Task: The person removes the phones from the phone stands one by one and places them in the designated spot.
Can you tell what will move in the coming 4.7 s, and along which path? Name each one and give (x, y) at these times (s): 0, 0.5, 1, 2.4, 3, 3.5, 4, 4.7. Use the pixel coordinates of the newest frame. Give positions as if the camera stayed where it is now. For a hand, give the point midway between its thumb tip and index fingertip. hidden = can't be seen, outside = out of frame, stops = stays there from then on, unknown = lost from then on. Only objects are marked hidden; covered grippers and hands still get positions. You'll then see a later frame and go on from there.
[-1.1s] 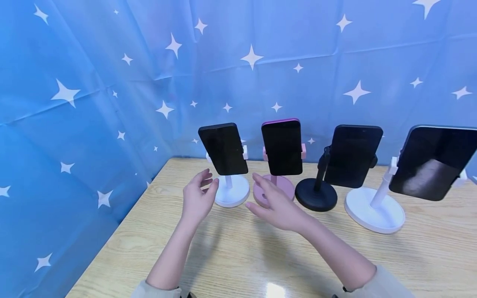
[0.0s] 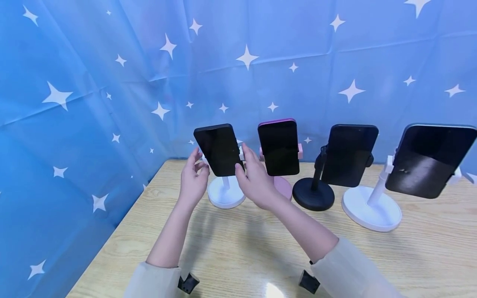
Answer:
black smartphone in black case: (219, 150) (219, 150) (219, 152) (222, 165) (232, 176) (253, 189) (272, 193) (296, 200)
white phone stand: (225, 183) (225, 183) (224, 184) (226, 199) (234, 213) (248, 225) (263, 232) (278, 236)
left hand: (207, 156) (216, 156) (215, 158) (216, 172) (225, 185) (242, 197) (259, 202) (281, 206)
right hand: (245, 153) (245, 151) (244, 152) (249, 168) (262, 180) unknown

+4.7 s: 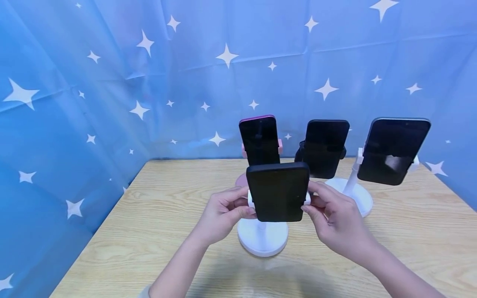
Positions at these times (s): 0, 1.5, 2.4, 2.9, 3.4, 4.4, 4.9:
black smartphone in black case: (277, 193) (303, 204) (304, 204) (302, 205) (300, 202) stops
white phone stand: (262, 228) (274, 235) (274, 234) (270, 235) stops
left hand: (263, 199) (281, 212) (279, 207) (293, 198) (297, 207) (291, 213) (288, 214)
right hand: (306, 198) (328, 210) (325, 204) unknown

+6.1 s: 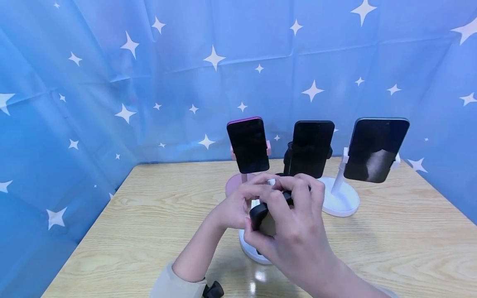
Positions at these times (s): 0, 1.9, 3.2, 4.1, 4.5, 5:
black smartphone in black case: (277, 218) hidden (342, 248) (343, 261) (344, 263) (340, 264)
white phone stand: (250, 246) (252, 243) (214, 202) (196, 175) (198, 176) (199, 176)
left hand: (277, 215) (289, 205) (221, 174) (204, 145) (209, 148) (210, 151)

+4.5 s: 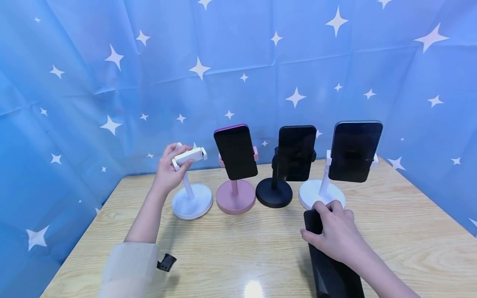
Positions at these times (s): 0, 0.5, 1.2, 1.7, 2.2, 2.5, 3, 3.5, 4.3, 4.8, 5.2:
black smartphone in black case: (332, 261) (329, 263) (321, 265) stops
left hand: (197, 155) (199, 158) (199, 160) (199, 160) (198, 160) (198, 159) (196, 159) (195, 158) (189, 170) (218, 195) (233, 195)
right hand: (312, 222) (310, 225) (300, 230) (299, 230) (299, 229) (300, 233) (299, 235) (297, 235) (296, 236) (288, 236) (273, 224)

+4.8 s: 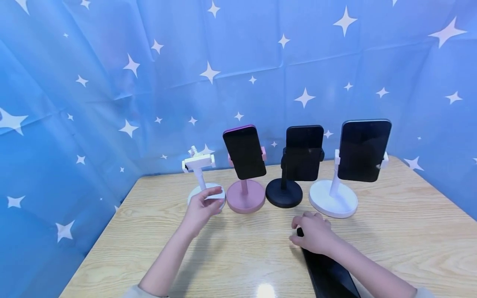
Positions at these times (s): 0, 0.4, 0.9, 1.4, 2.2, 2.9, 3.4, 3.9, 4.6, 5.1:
purple-edged smartphone: (245, 152) (245, 152) (245, 152) (245, 152) (244, 152) (245, 153) (246, 157) (250, 161) (257, 173) (265, 187)
pink phone stand: (244, 188) (244, 188) (244, 188) (244, 188) (244, 188) (244, 188) (244, 190) (245, 196) (251, 213) (258, 228)
left hand: (227, 194) (241, 194) (241, 179) (239, 169) (239, 155) (241, 156) (241, 159) (243, 164) (247, 176) (255, 192)
right hand: (297, 236) (282, 223) (277, 197) (278, 169) (270, 150) (267, 153) (268, 158) (271, 162) (282, 176) (291, 192)

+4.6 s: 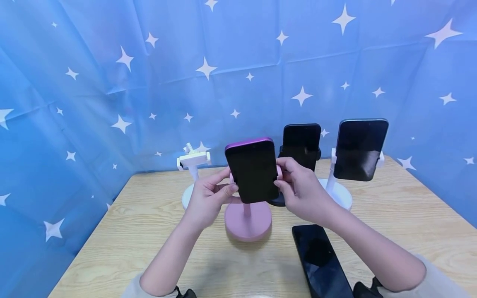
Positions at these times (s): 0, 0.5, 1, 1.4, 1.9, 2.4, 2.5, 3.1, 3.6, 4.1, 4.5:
purple-edged smartphone: (253, 171) (261, 186) (269, 199) (270, 204) (271, 205) (271, 206) (271, 205) (265, 205) (263, 201) stops
pink phone stand: (247, 212) (254, 228) (257, 237) (257, 238) (257, 238) (257, 237) (257, 237) (249, 234) (245, 241) stops
left hand: (244, 174) (251, 191) (258, 206) (260, 211) (259, 212) (256, 214) (254, 212) (269, 203) stops
right hand: (279, 175) (289, 192) (293, 202) (295, 207) (295, 209) (294, 201) (296, 195) (246, 202) (244, 193) (254, 187) (255, 187)

